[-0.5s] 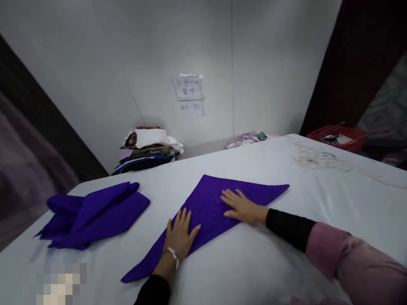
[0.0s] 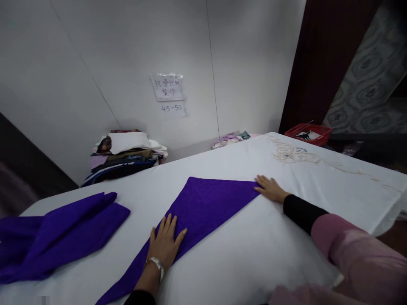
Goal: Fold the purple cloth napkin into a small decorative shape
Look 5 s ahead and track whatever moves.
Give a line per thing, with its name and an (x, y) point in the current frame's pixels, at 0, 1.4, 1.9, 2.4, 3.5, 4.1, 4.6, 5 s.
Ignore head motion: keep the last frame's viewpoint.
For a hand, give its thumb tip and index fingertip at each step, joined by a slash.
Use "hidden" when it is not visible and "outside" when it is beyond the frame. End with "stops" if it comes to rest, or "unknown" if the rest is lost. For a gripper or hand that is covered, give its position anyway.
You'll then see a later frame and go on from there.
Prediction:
purple triangular cloth napkin: (196, 213) (196, 213) (196, 213) (197, 222) (196, 217) (192, 216) (197, 216) (197, 215)
left hand: (184, 231)/(176, 217) (212, 233)/(200, 216) (162, 263)/(147, 249) (139, 260)/(133, 256) (134, 272)/(130, 288) (132, 271)/(132, 278) (128, 272)/(131, 274) (127, 273)/(131, 275)
right hand: (255, 189)/(254, 180) (216, 234)/(207, 216) unknown

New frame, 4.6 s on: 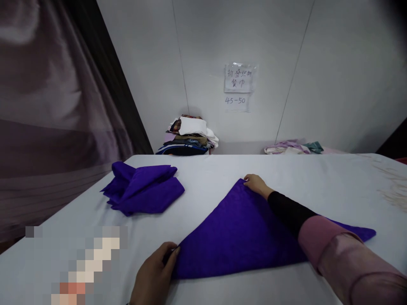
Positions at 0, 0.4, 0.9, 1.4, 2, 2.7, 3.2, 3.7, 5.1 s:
left hand: (179, 249)/(180, 250) (178, 249)/(180, 251) (177, 249)/(179, 253) (178, 257)/(176, 261) (177, 259)/(175, 268) (174, 248)/(172, 248) (173, 252)/(173, 255) (170, 252)/(172, 250) (215, 266)/(208, 236)
right hand: (246, 184)/(244, 180) (244, 181)/(245, 179) (242, 181)/(243, 178) (241, 181)/(242, 178) (240, 179)/(241, 176) (242, 182)/(240, 174) (233, 257)/(224, 229) unknown

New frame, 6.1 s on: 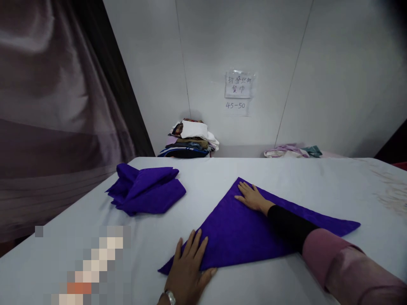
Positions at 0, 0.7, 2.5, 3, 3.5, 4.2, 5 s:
left hand: (211, 268)/(209, 238) (211, 268)/(208, 238) (206, 261)/(205, 235) unknown
right hand: (235, 196)/(237, 186) (235, 193)/(238, 184) (259, 206)/(259, 192) (283, 215)/(283, 199) (325, 217)/(326, 207) (248, 270)/(240, 232) (288, 247)/(280, 222)

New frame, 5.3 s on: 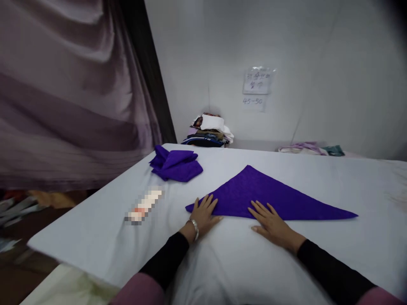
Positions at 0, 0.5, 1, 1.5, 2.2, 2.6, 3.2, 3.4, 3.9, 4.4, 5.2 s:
left hand: (224, 217)/(220, 200) (257, 222)/(253, 204) (235, 226)/(229, 207) (188, 206)/(188, 202) (190, 206)/(191, 207) (189, 208)/(190, 207) (188, 210)/(191, 206) (188, 211)/(190, 205) (183, 208)/(186, 202) (237, 225)/(230, 202) (219, 231)/(212, 209)

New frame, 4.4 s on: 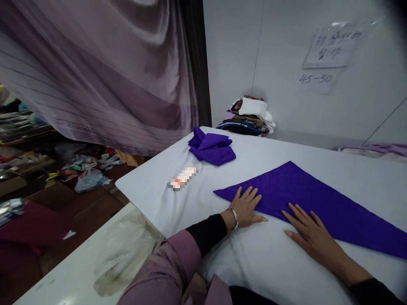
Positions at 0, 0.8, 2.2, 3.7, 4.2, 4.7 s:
left hand: (268, 221)/(263, 195) (247, 219)/(241, 196) (224, 207)/(214, 191) (227, 196)/(220, 182) (263, 208)/(255, 189) (261, 208)/(257, 189)

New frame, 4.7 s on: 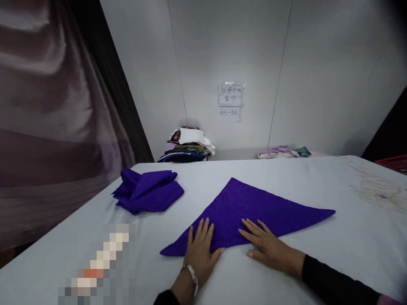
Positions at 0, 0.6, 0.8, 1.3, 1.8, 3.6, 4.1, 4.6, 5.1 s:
left hand: (222, 247)/(213, 224) (224, 254)/(219, 230) (223, 257)/(219, 231) unknown
right hand: (249, 253)/(239, 229) (227, 196)/(229, 186) (225, 192)/(228, 184) (226, 191)/(229, 184) (231, 200)/(231, 189) (320, 209)/(322, 201) (243, 239)/(238, 215) (260, 219)/(256, 205) (236, 182)/(235, 180)

